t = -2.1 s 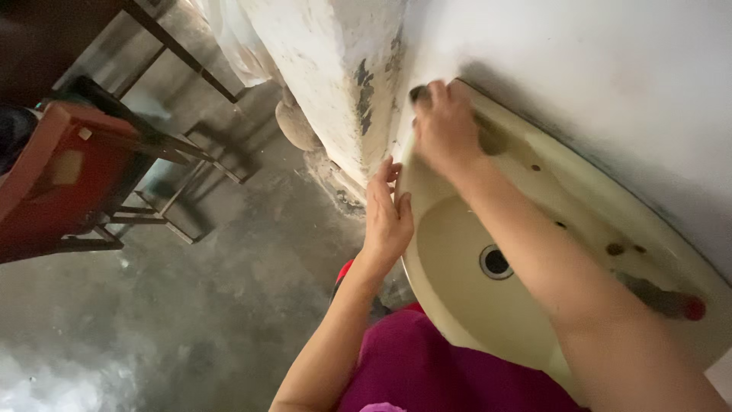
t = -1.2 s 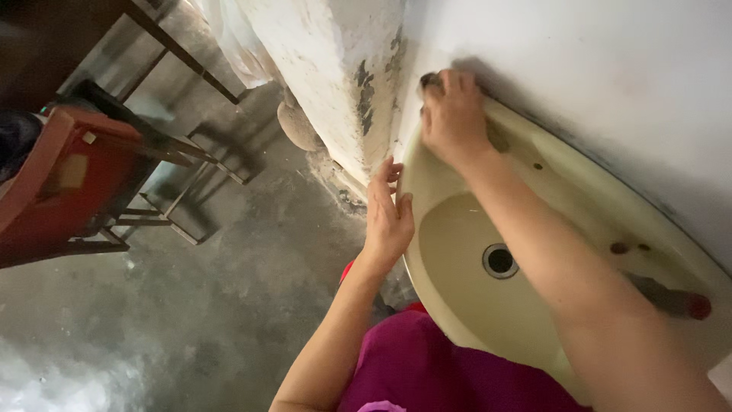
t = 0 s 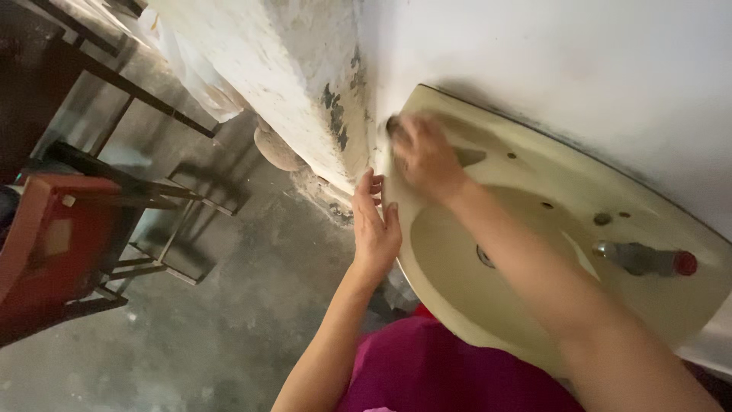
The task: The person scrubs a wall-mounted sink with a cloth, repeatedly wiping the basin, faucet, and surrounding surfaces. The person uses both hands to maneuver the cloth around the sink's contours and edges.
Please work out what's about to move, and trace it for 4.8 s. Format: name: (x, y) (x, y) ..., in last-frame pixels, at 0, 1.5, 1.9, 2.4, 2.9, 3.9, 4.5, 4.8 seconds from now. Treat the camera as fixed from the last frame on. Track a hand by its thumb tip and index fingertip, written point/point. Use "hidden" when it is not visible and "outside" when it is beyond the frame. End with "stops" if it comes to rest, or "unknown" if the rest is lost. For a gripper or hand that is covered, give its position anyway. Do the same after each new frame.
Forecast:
olive-green cleaning cloth: (400, 129) (411, 219) (438, 285) (596, 346) (668, 324) (672, 319) (680, 328) outside
left hand: (391, 205)/(368, 169) (406, 187)/(410, 162) (446, 256)/(457, 246) (504, 332)/(506, 324) (521, 340)/(518, 338) (533, 337)/(534, 331) (532, 334)/(534, 330) (529, 333)/(529, 328)
right hand: (398, 141)/(386, 132) (396, 242)/(392, 216) (424, 307)/(428, 287) (580, 366)/(588, 357) (639, 327)/(657, 315) (655, 325)/(674, 311) (665, 338)/(691, 326) (724, 289)/outside

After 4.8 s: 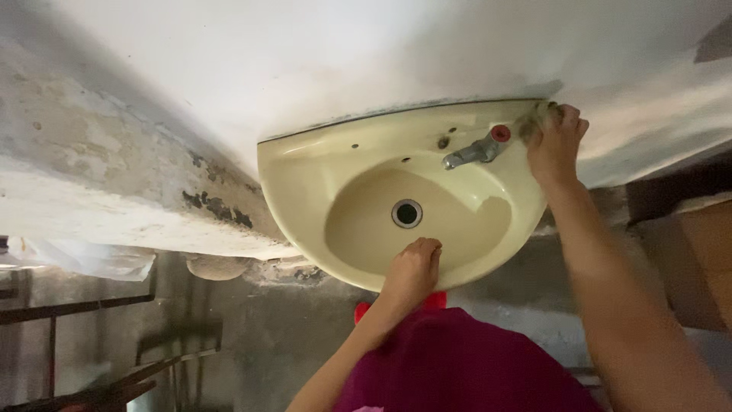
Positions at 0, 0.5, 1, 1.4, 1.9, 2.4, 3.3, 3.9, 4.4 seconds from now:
olive-green cleaning cloth: (539, 119) (531, 185) (446, 282) (413, 277) (367, 270) hidden hidden (372, 270) (346, 248)
left hand: (436, 252)/(436, 249) (435, 257)/(437, 252) (414, 292)/(415, 261) (455, 328)/(453, 287) (354, 309)/(345, 259) (478, 315)/(502, 290) (400, 308)/(402, 262) (345, 318)/(339, 268) (459, 306)/(455, 253)
right hand: (537, 127)/(544, 109) (529, 198)/(537, 179) (393, 309)/(394, 298) (424, 312)/(422, 299) (331, 306)/(329, 297) (467, 315)/(461, 288) (389, 307)/(390, 288) (335, 302)/(339, 288) (442, 305)/(440, 286)

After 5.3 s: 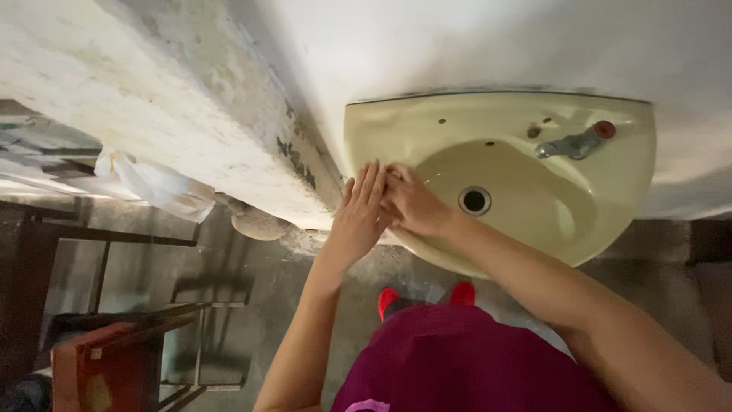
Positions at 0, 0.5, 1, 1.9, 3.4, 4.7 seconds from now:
olive-green cleaning cloth: (393, 176) (372, 154) (362, 139) (517, 128) (420, 203) (590, 209)
left hand: (388, 216)/(380, 168) (374, 172)/(351, 144) (356, 158)/(344, 132) (385, 160)/(380, 138) (387, 163)/(381, 142) (525, 245)/(528, 219)
right hand: (381, 217)/(374, 197) (372, 164)/(364, 149) (359, 153)/(352, 139) (493, 131)/(500, 127) (425, 188)/(435, 174) (599, 194)/(604, 173)

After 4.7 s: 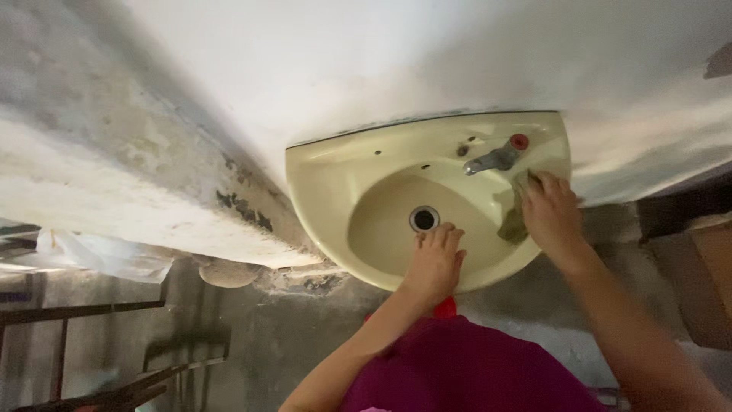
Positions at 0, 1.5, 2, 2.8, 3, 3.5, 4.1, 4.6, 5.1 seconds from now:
olive-green cleaning cloth: (518, 211) (562, 123) (555, 170) (568, 191) (552, 219) (520, 251) (403, 274) (440, 280) (356, 278)
left hand: (462, 255)/(460, 231) (513, 251)/(508, 229) (512, 252)/(509, 230) (509, 249)/(510, 230) (499, 247)/(497, 229) (437, 247)/(434, 228) (381, 240)/(376, 222) (353, 239)/(345, 221) (329, 227)/(323, 211)
right hand: (523, 196)/(524, 177) (562, 132)/(575, 110) (563, 161)/(575, 155) (571, 190)/(595, 175) (552, 225)/(576, 212) (525, 253)/(527, 230) (389, 298)/(396, 269) (431, 317)/(438, 273) (366, 284)/(357, 273)

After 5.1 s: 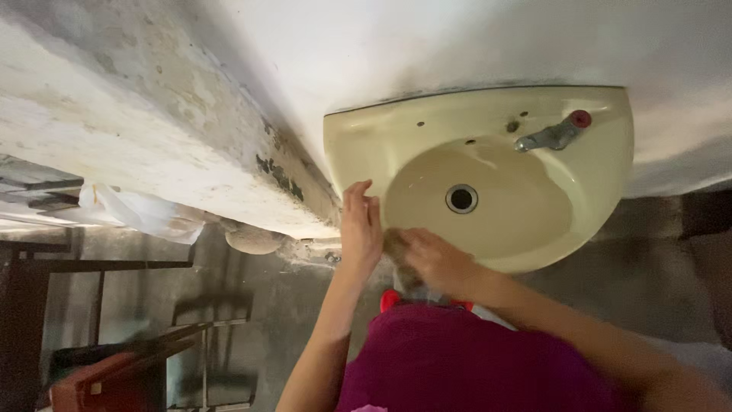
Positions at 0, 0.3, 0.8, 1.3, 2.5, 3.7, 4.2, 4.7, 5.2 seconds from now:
olive-green cleaning cloth: (398, 252) (487, 121) (430, 133) (392, 141) (476, 146) (484, 169) (499, 181) (553, 187) (555, 194)
left hand: (374, 197)/(368, 181) (393, 180)/(388, 165) (389, 179)/(384, 162) (395, 176)/(388, 157) (395, 174)/(386, 154) (392, 175)/(383, 156) (390, 174)/(383, 156) (393, 177)/(387, 158) (500, 208)/(493, 179)
right hand: (408, 258)/(399, 247) (477, 135)/(493, 123) (434, 157)/(430, 144) (402, 154)/(392, 141) (484, 157)/(495, 118) (510, 160)/(516, 147) (521, 173)/(527, 165) (591, 150)/(605, 145) (593, 186)/(598, 166)

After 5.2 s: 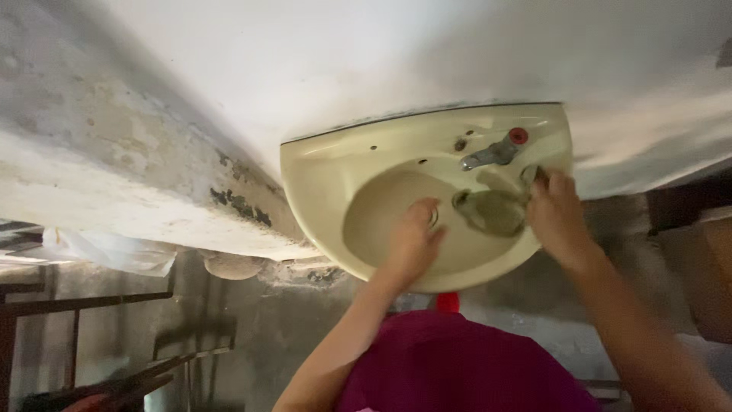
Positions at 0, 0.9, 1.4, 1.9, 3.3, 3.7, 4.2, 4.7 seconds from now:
olive-green cleaning cloth: (501, 208) (318, 202) (285, 156) (319, 226) (303, 215) (365, 286) (389, 299) (431, 273)
left hand: (443, 229)/(435, 201) (329, 242)/(320, 219) (298, 202)/(280, 175) (324, 265)/(316, 234) (318, 257)/(308, 237) (376, 303)/(353, 280) (377, 281)/(383, 251) (409, 309)/(402, 274)
right hand: (533, 200)/(536, 181) (339, 244)/(342, 227) (294, 188)/(272, 161) (327, 248)/(306, 223) (303, 251)/(286, 230) (369, 289)/(363, 264) (383, 297)/(379, 272) (398, 308)/(399, 288)

